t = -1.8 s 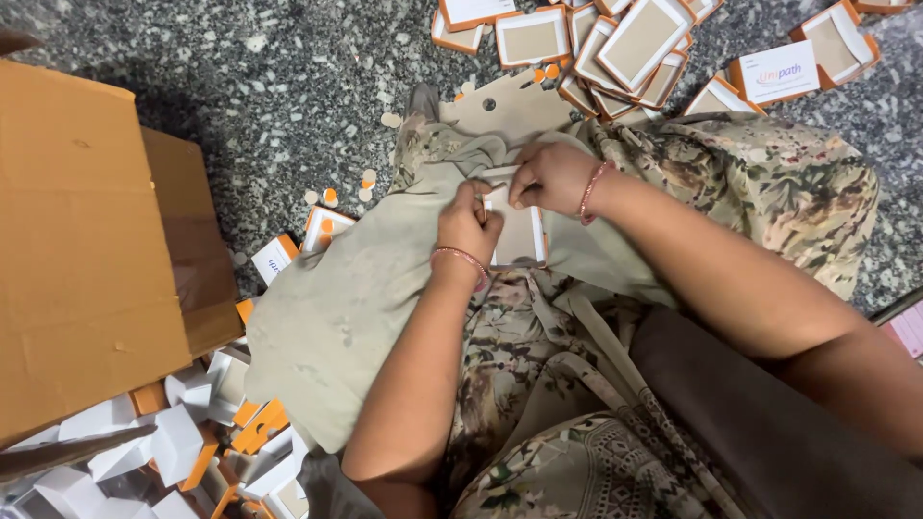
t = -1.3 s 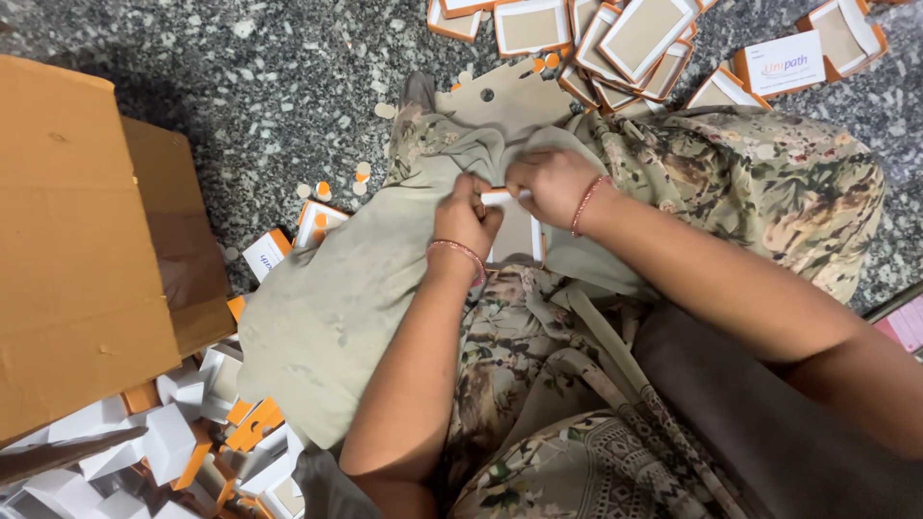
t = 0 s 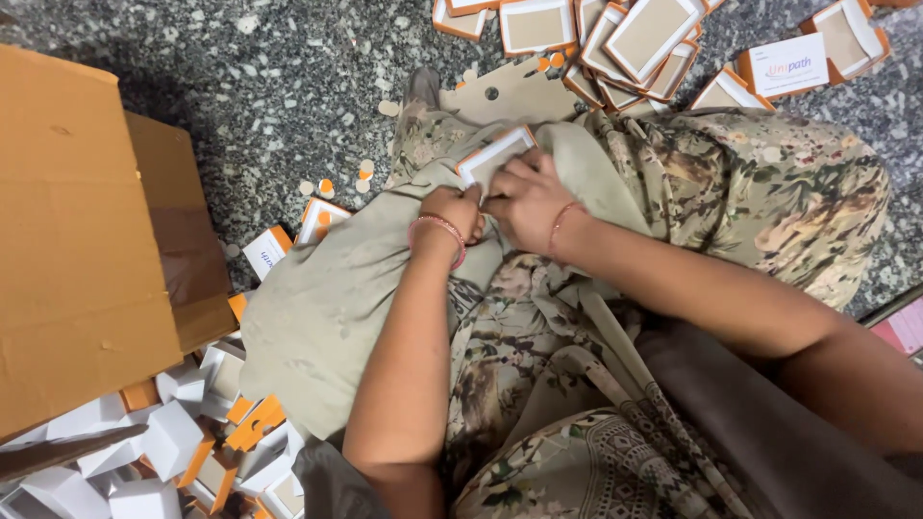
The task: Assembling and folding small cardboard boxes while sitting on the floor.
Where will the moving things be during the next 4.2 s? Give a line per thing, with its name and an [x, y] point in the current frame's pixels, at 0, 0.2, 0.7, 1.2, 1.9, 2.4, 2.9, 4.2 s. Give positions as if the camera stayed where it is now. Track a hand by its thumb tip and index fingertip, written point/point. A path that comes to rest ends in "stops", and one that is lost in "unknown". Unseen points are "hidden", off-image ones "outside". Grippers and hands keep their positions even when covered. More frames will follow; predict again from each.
small orange and white cardboard box: [499, 164] [484, 183] [489, 167] [480, 176] outside stops
stack of flat cardboard box blanks: [511, 97] [511, 97] [511, 97] [511, 97] [511, 97] [486, 110] [483, 104] [489, 76]
left hand: [479, 187]/[481, 212] [452, 185]/[446, 155] [474, 192]/[481, 179] [536, 229]/[504, 198] [486, 193]/[450, 147] [473, 255]/[476, 248] [405, 130]/[387, 127] [414, 59]/[433, 51]
right hand: [504, 221]/[487, 209] [519, 189]/[500, 171] [533, 210]/[523, 191] [522, 206]/[517, 180] [510, 170]/[507, 142] [526, 134]/[487, 65] [510, 134]/[512, 82] [534, 106]/[529, 79]

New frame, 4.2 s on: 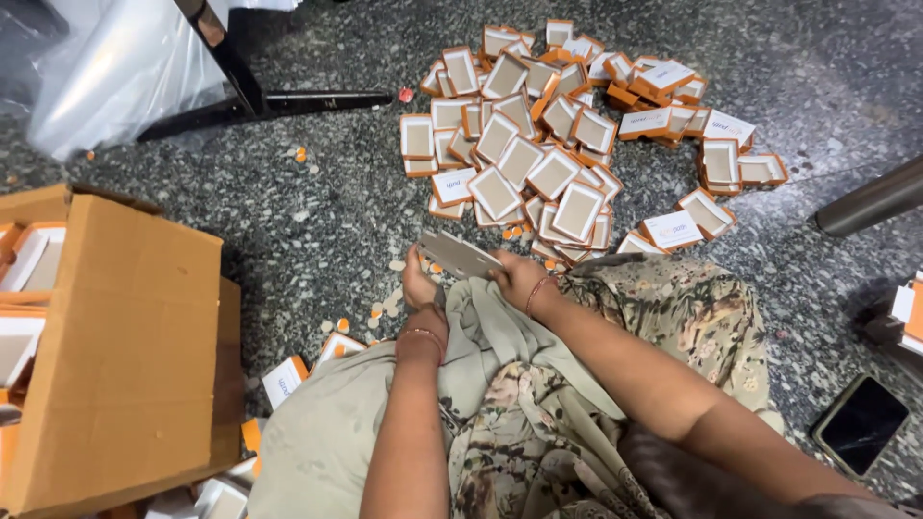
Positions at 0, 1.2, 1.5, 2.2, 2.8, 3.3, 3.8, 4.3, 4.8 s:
orange and white foldable cardboard box: hidden [493, 327] [485, 326] [488, 328] [491, 335] [497, 335] [496, 348] [500, 346] [499, 337]
stack of flat cardboard box blanks: [460, 255] [496, 336] [488, 334] [500, 345] stops
left hand: [409, 247]/[422, 243] [407, 273]/[395, 258] [460, 318]/[439, 289] [458, 312]/[453, 307] [465, 317]/[455, 306] [473, 313]/[464, 302] [476, 328]/[468, 314] [480, 326]/[472, 313] [480, 322]/[473, 308]
right hand: [492, 272]/[487, 256] [503, 300]/[481, 272] [478, 299]/[457, 274] [485, 293]/[480, 293] [487, 301]/[473, 292] [495, 299]/[481, 288] [501, 315]/[485, 302] [505, 316]/[491, 305] [504, 310]/[488, 297]

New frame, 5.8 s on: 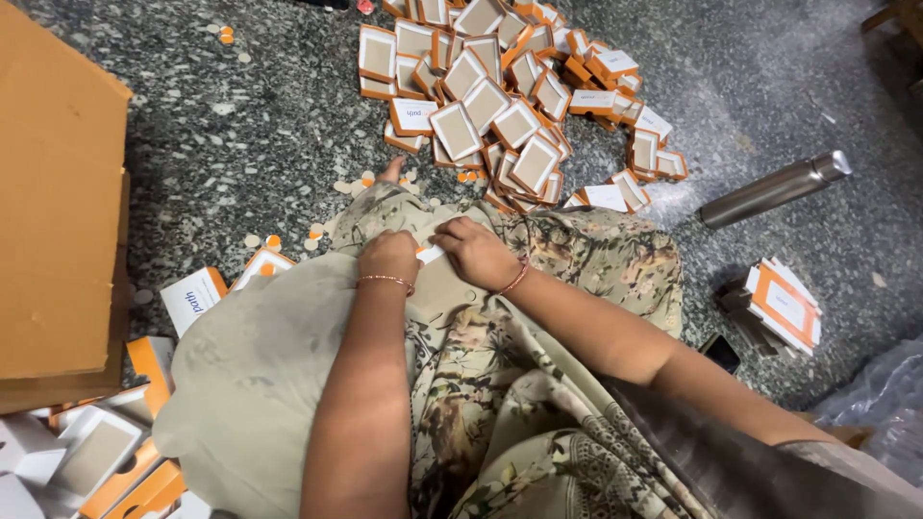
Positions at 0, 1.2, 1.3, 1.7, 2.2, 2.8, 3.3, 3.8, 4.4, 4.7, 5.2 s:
orange and white foldable cardboard box: [441, 281] [450, 261] [446, 267] [437, 285] [431, 286] [414, 249] [420, 241] [432, 267] [431, 272] [425, 267] [400, 220]
left hand: [420, 265]/[413, 252] [411, 232]/[384, 176] [414, 253]/[408, 214] [415, 274]/[412, 256] [422, 284]/[414, 285] [420, 253]/[391, 229] [411, 268]/[387, 219] [413, 282]/[416, 244] [413, 284]/[423, 266] [403, 271]/[411, 236] [436, 260]/[407, 241]
right hand: [449, 251]/[433, 240] [450, 239]/[433, 218] [445, 260]/[426, 243] [458, 269]/[442, 262] [460, 275]/[450, 271] [436, 237]/[434, 205] [442, 225]/[448, 189] [437, 221]/[431, 213] [443, 224]/[431, 210] [434, 239]/[433, 236] [452, 227]/[448, 211]

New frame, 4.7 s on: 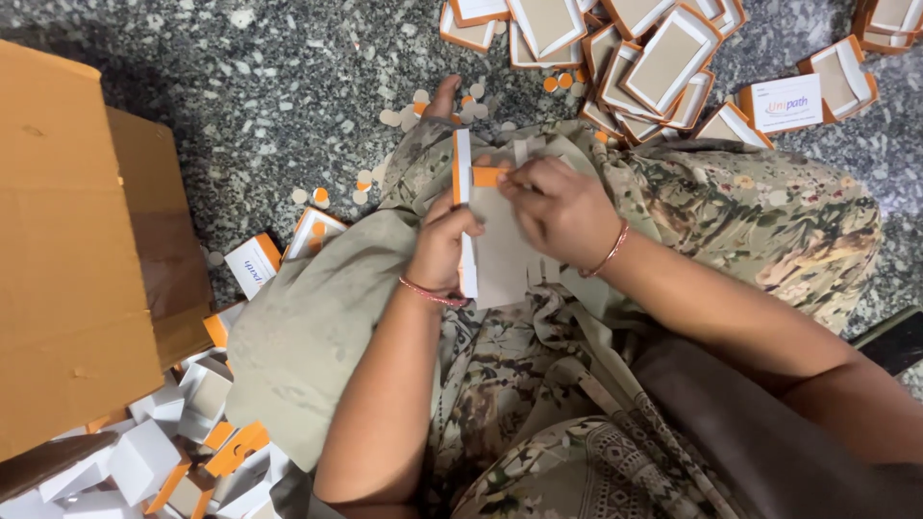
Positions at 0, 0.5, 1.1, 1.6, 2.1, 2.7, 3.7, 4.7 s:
orange and white foldable cardboard box: [500, 223] [471, 160] [488, 211] [494, 232] [496, 216] [499, 213] [504, 238] [507, 238]
left hand: [475, 222]/[489, 169] [514, 218]/[480, 184] [467, 217]/[479, 163] [470, 224]/[492, 160] [445, 171]/[459, 171] [467, 203]/[436, 160] [480, 208]/[483, 187] [488, 205]/[461, 158]
right hand: [513, 195]/[511, 191] [541, 171]/[538, 148] [506, 187]/[487, 146] [502, 195]/[511, 197] [502, 267]/[480, 158] [524, 186]/[540, 180] [519, 187]/[512, 182] [521, 214]/[516, 213]

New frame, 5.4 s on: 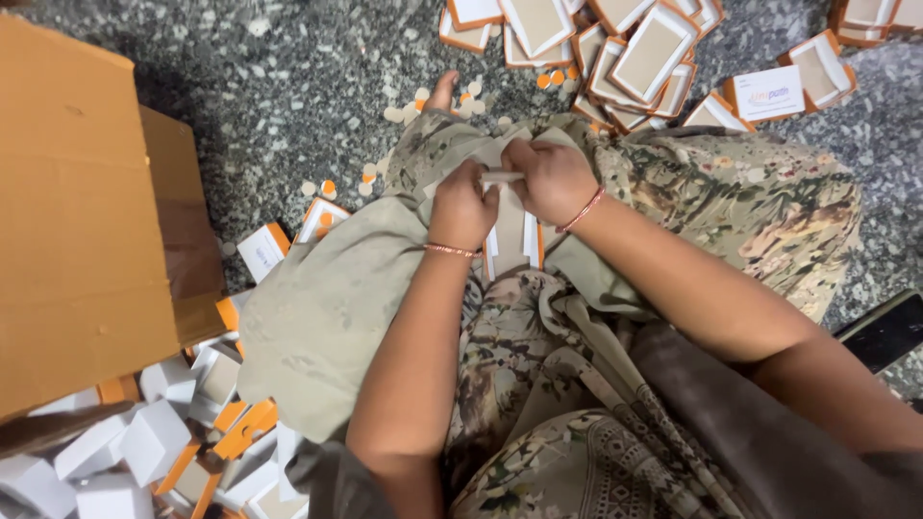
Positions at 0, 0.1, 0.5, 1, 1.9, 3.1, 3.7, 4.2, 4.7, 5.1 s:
orange and white foldable cardboard box: [512, 228] [510, 226] [510, 218] [511, 217] [507, 218] [478, 217] [481, 168] [482, 178] [498, 190] [504, 196]
left hand: [496, 186]/[481, 175] [491, 196]/[482, 181] [483, 186]/[478, 172] [481, 185]/[473, 175] [477, 173]/[469, 166] [466, 171]/[480, 157] [514, 226]/[479, 178] [488, 171]/[477, 172] [477, 180]/[448, 162] [477, 184]/[481, 162]
right hand: [514, 180]/[514, 163] [518, 180]/[515, 163] [513, 173]/[511, 162] [512, 168]/[505, 164] [513, 176]/[514, 179] [531, 169]/[498, 172] [526, 209]/[519, 185] [516, 222]/[522, 199] [511, 174]/[492, 152] [514, 176]/[505, 156]

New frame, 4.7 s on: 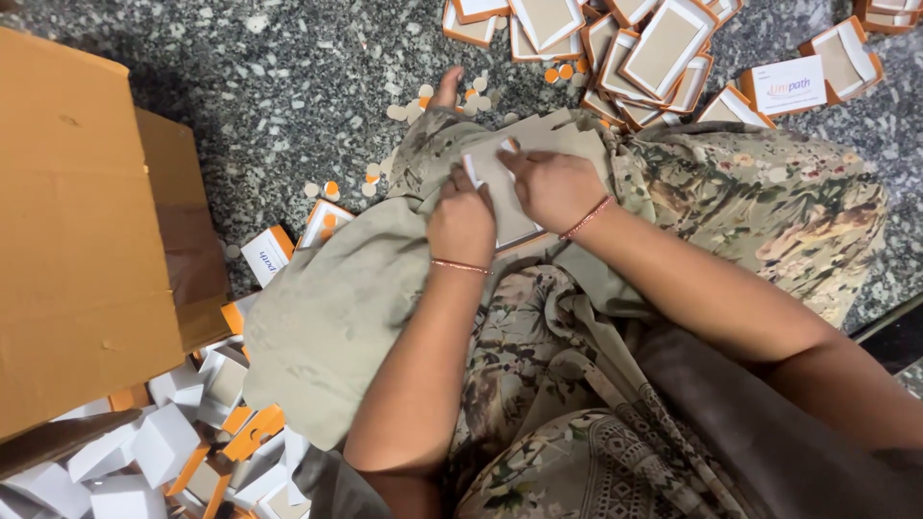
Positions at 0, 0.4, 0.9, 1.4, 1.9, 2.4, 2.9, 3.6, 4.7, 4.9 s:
orange and white foldable cardboard box: [505, 195] [511, 201] [511, 210] [511, 217] [517, 221] [499, 167] [508, 170] [495, 170] outside hidden
stack of flat cardboard box blanks: [555, 147] [555, 147] [555, 147] [555, 147] [555, 147] [555, 147] [555, 147] [555, 147] [555, 147] [551, 189]
left hand: [484, 184]/[454, 165] [484, 188]/[488, 166] [487, 189]/[495, 169] [497, 193]/[480, 156] [498, 198]/[493, 186] [486, 191]/[475, 201] [483, 189]/[488, 218] [508, 205]/[498, 184] [492, 162]/[470, 137] [526, 183]/[496, 133]
right hand: [518, 179]/[498, 156] [521, 181]/[512, 161] [523, 174]/[516, 171] [533, 191]/[525, 191] [535, 201]/[527, 195] [516, 188]/[510, 169] [497, 230]/[500, 205] [531, 199]/[531, 181] [590, 79]/[611, 40] [566, 130]/[566, 99]

